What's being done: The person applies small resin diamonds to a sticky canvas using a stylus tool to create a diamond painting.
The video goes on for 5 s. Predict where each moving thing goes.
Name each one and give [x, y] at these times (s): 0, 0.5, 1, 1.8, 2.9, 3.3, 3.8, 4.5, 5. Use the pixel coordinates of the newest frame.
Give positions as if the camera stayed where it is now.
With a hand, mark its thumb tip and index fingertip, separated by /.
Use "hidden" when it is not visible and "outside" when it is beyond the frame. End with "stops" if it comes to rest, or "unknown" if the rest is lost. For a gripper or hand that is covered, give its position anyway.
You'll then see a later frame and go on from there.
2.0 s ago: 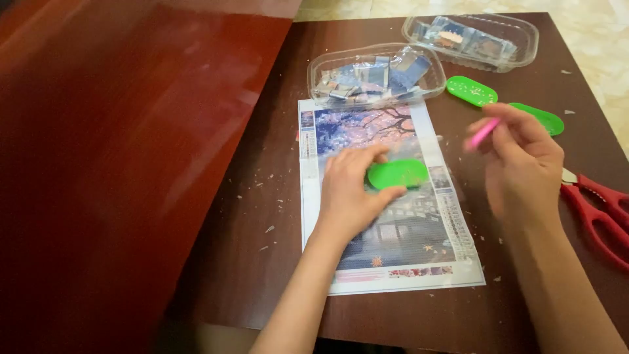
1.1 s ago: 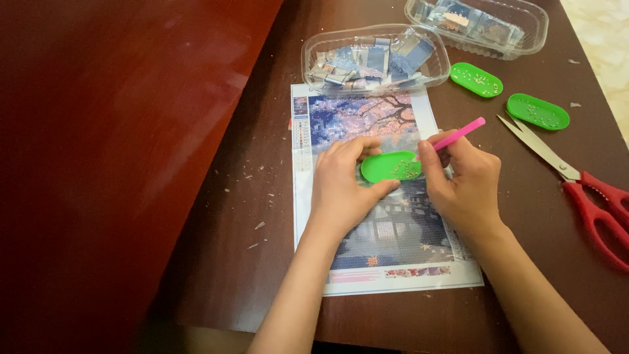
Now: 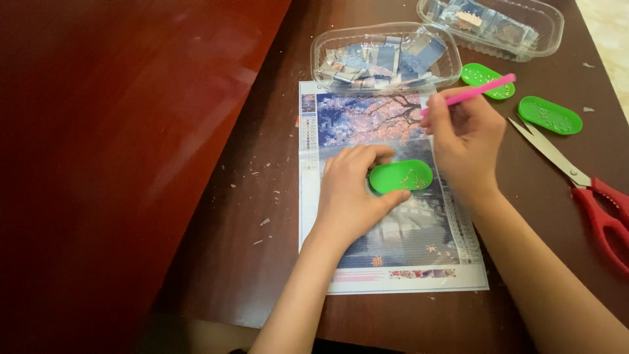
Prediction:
pink stylus pen: [467, 94] [440, 98] [450, 95] [453, 142] [436, 93] [436, 93] [459, 136] [460, 135] [445, 94]
left hand: [407, 198]/[393, 158] [406, 186]/[392, 149] stops
right hand: [434, 95]/[429, 103] [414, 102]/[411, 113] [421, 100]/[418, 111] [422, 145]/[423, 153] [413, 100]/[413, 109] [411, 101]/[411, 110] [432, 146]/[429, 145] [425, 139]/[422, 150] [419, 98]/[416, 110]

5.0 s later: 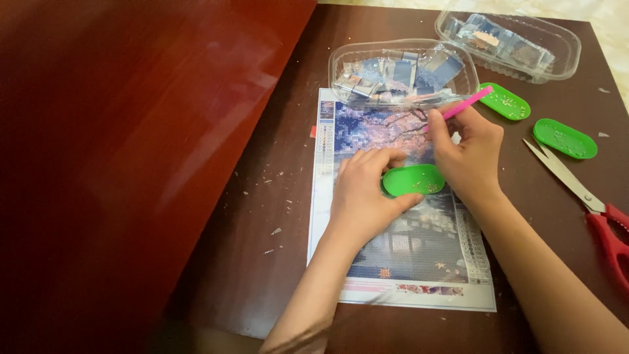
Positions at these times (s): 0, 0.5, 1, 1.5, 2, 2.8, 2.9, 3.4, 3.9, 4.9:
green oval diamond tray: [414, 181] [414, 180] [415, 180] [417, 183] [414, 182] [422, 215] [420, 212] [410, 189] [409, 191] [408, 193]
pink stylus pen: [458, 108] [473, 106] [490, 158] [470, 104] [464, 104] [497, 188] [496, 189] [494, 191] [490, 164] [459, 185]
clear plastic container of diamond packets: [403, 74] [403, 74] [403, 74] [399, 77] [367, 49] stops
diamond painting canvas: [399, 192] [399, 192] [399, 192] [399, 192] [399, 191] [398, 227] stops
left hand: [419, 199]/[405, 161] [416, 200]/[405, 159] [420, 202]/[406, 162] [421, 206]/[408, 166] [418, 206]/[404, 164] [420, 238]/[407, 210] [419, 233]/[406, 205] [408, 212]/[398, 177] [408, 214]/[395, 179] [412, 216]/[397, 184]
right hand: [432, 111]/[429, 122] [444, 109]/[441, 107] [470, 161]/[479, 150] [438, 112]/[461, 99] [432, 116]/[457, 98] [458, 204]/[481, 191] [457, 205]/[482, 191] [455, 206]/[477, 188] [462, 161]/[444, 159] [432, 178]/[432, 189]

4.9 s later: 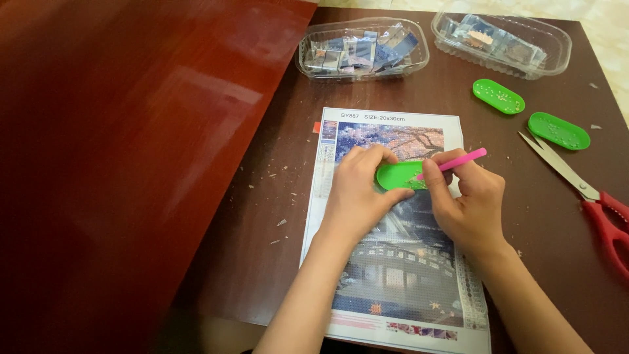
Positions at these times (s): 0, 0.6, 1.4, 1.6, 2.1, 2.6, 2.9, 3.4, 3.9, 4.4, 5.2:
pink stylus pen: [451, 164] [467, 137] [439, 123] [435, 123] [458, 124] [464, 157] [469, 159] [467, 160] [487, 134] [456, 120] [461, 120]
right hand: [426, 159]/[426, 170] [441, 137]/[440, 136] [417, 118]/[417, 129] [413, 120]/[413, 130] [434, 124]/[433, 125] [440, 157]/[440, 162] [448, 157]/[448, 162] [444, 159]/[444, 165] [464, 132]/[460, 135] [437, 120]/[435, 122] [440, 121]/[439, 122]

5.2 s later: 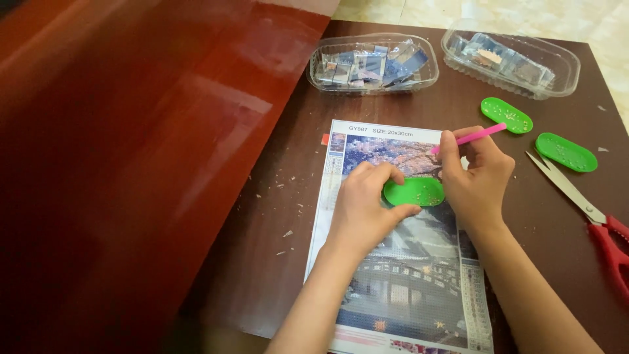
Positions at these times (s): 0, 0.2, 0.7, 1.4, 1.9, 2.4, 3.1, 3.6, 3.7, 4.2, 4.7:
pink stylus pen: [469, 138] [470, 139] [493, 138] [496, 138] [499, 136] [497, 135] [497, 134] [512, 135] stops
right hand: [447, 138]/[446, 139] [448, 138]/[447, 140] [472, 133]/[471, 132] [475, 132]/[474, 133] [476, 131]/[475, 132] [473, 130]/[472, 133] [473, 130]/[472, 133] [494, 126]/[491, 130] stops

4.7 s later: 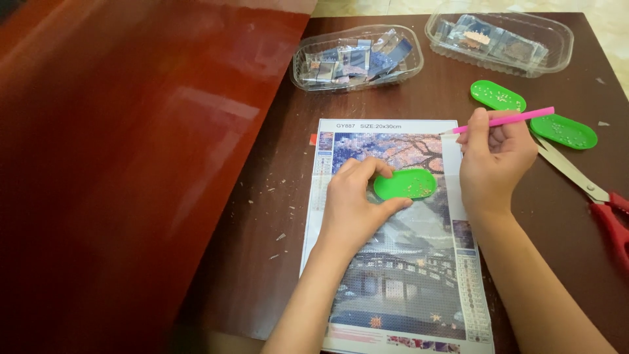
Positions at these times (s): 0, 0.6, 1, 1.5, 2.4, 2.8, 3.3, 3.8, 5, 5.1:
green oval diamond tray: [404, 184] [404, 184] [403, 184] [403, 184] [404, 185] [403, 184] [404, 186] [411, 195] stops
pink stylus pen: [499, 122] [505, 123] [495, 134] [502, 132] [498, 134] [497, 133] [491, 133] [491, 133] [492, 142] [491, 143]
left hand: [406, 206]/[388, 182] [406, 206]/[388, 180] [404, 205]/[388, 180] [404, 206]/[388, 180] [406, 206]/[388, 183] [406, 207]/[388, 181] [406, 207]/[388, 181] [411, 218]/[392, 190] stops
right hand: [478, 115]/[477, 118] [487, 114]/[483, 118] [474, 132]/[471, 135] [481, 129]/[479, 134] [476, 132]/[475, 134] [475, 131]/[473, 134] [467, 131]/[466, 134] [466, 132]/[465, 135] [469, 139]/[467, 143] [470, 140]/[468, 143]

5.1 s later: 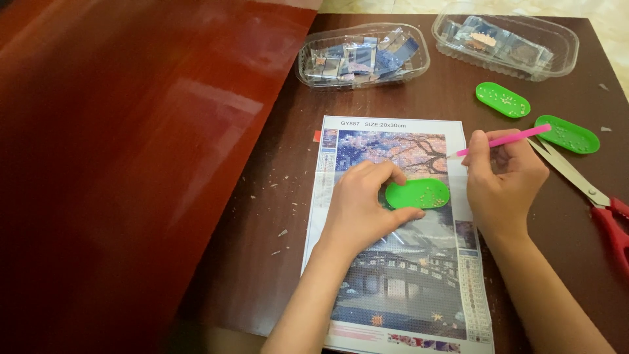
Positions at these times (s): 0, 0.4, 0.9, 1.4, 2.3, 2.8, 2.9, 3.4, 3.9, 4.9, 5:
green oval diamond tray: [418, 194] [418, 194] [419, 193] [419, 190] [417, 182] stops
left hand: [418, 217]/[397, 190] [418, 218]/[398, 190] [418, 217]/[399, 189] [420, 214]/[402, 185] [418, 205]/[402, 176] stops

